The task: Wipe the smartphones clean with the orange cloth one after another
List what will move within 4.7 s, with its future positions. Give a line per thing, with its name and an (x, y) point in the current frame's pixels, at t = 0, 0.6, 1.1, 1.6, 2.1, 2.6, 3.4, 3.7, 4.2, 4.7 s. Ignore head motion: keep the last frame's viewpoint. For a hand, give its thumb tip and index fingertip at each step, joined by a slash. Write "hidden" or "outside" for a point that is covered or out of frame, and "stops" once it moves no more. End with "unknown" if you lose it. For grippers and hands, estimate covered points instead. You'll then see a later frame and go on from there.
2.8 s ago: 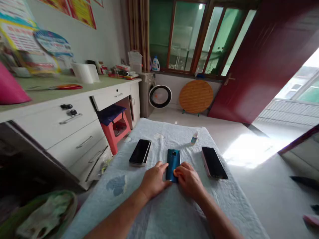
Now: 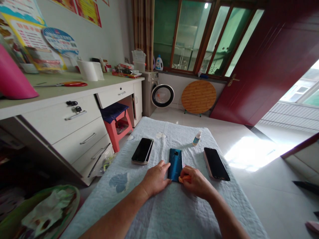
small orange cloth: (182, 179) (170, 180) (173, 184) (176, 183) (180, 183) (173, 183) (184, 180) (181, 172) (180, 164) (176, 171)
left hand: (169, 181)/(172, 165) (169, 179)/(172, 166) (168, 180)/(172, 166) (167, 175)/(171, 166) (169, 179)/(172, 165) (168, 180)/(172, 166) (172, 181)/(172, 166) stops
right hand: (187, 182)/(183, 181) (173, 180)/(172, 183) (176, 185)/(174, 186) (169, 181)/(169, 185) (183, 181)/(182, 184) (174, 180)/(174, 183) (187, 181)/(185, 182) (185, 173)/(182, 174) (182, 165)/(179, 168) (179, 174)/(175, 175)

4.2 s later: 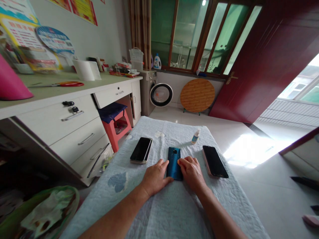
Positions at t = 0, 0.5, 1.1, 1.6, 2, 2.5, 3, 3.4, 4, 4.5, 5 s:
small orange cloth: (179, 163) (175, 170) (177, 163) (175, 167) (175, 166) (173, 165) (171, 167) (171, 167) (168, 170) (173, 156) (172, 158)
right hand: (181, 163)/(178, 166) (179, 172)/(175, 174) (180, 165)/(176, 167) (177, 168)/(175, 171) (178, 166)/(176, 169) (175, 168)/(171, 169) (174, 170)/(170, 172) (174, 170)/(169, 172) (171, 174)/(168, 176) (175, 158)/(173, 161) (175, 161)/(171, 163)

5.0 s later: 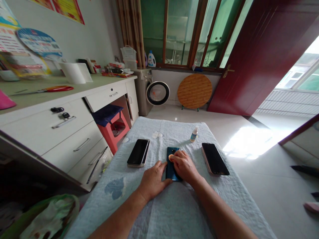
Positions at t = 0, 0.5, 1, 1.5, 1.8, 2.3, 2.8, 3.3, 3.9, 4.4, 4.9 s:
small orange cloth: (171, 157) (170, 159) (169, 159) (172, 156) (173, 155) (169, 162) (177, 152) (177, 156) (180, 149) (182, 160) (184, 177)
left hand: (171, 181)/(169, 166) (171, 180)/(169, 165) (171, 180)/(169, 164) (171, 180)/(168, 165) (171, 181)/(168, 166) (170, 180)/(166, 159) (171, 180)/(168, 163) stops
right hand: (175, 161)/(170, 163) (174, 161)/(169, 164) (173, 162)/(168, 164) (175, 157)/(172, 160) (176, 157)/(172, 160) (173, 164)/(169, 167) (178, 154)/(176, 156) (182, 161)/(177, 161) (181, 152)/(178, 153) (185, 163)/(182, 164) (189, 176)/(186, 182)

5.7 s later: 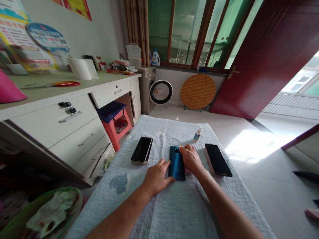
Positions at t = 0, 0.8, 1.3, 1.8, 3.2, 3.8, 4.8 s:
small orange cloth: (181, 149) (172, 144) (182, 146) (185, 157) (174, 150) (176, 147) (169, 152)
right hand: (183, 151)/(180, 152) (174, 146)/(171, 147) (184, 148)/(181, 148) (187, 160)/(183, 159) (176, 150)/(173, 152) (178, 149)/(174, 149) (170, 154)/(168, 154)

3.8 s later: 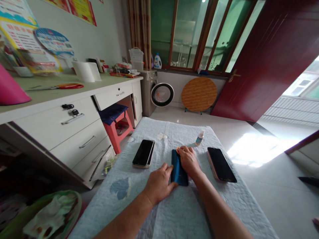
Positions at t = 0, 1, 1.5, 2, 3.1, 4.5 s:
small orange cloth: (178, 151) (171, 156) (171, 153) (170, 167) (171, 152) (171, 164)
left hand: (176, 185)/(174, 170) (177, 185)/(174, 171) (178, 185)/(174, 168) (175, 184)/(168, 158) (178, 185)/(175, 169) (175, 183)/(170, 160)
right hand: (180, 153)/(176, 153) (172, 158)/(170, 158) (173, 154)/(170, 156) (172, 169)/(170, 170) (173, 153)/(170, 154) (173, 163)/(170, 166)

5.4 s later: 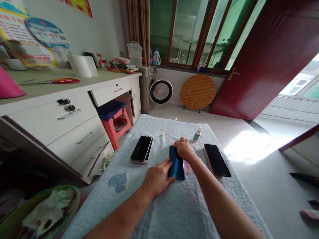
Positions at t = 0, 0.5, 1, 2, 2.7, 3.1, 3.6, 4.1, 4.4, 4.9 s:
small orange cloth: (175, 144) (182, 147) (180, 150) (175, 149) (173, 154) (168, 175) (175, 152) (180, 150) (176, 161) (174, 164)
left hand: (174, 179)/(174, 162) (173, 179)/(174, 163) (173, 179)/(174, 163) (173, 178)/(174, 163) (172, 178)/(171, 157) (173, 178)/(169, 153) (172, 178)/(173, 159) stops
right hand: (177, 144)/(175, 146) (184, 148)/(182, 151) (182, 152)/(179, 154) (176, 150)/(173, 152) (175, 157)/(172, 160) (172, 174)/(169, 179) (175, 154)/(173, 156) (180, 153)/(178, 153) (178, 163)/(175, 166) (177, 164)/(173, 168)

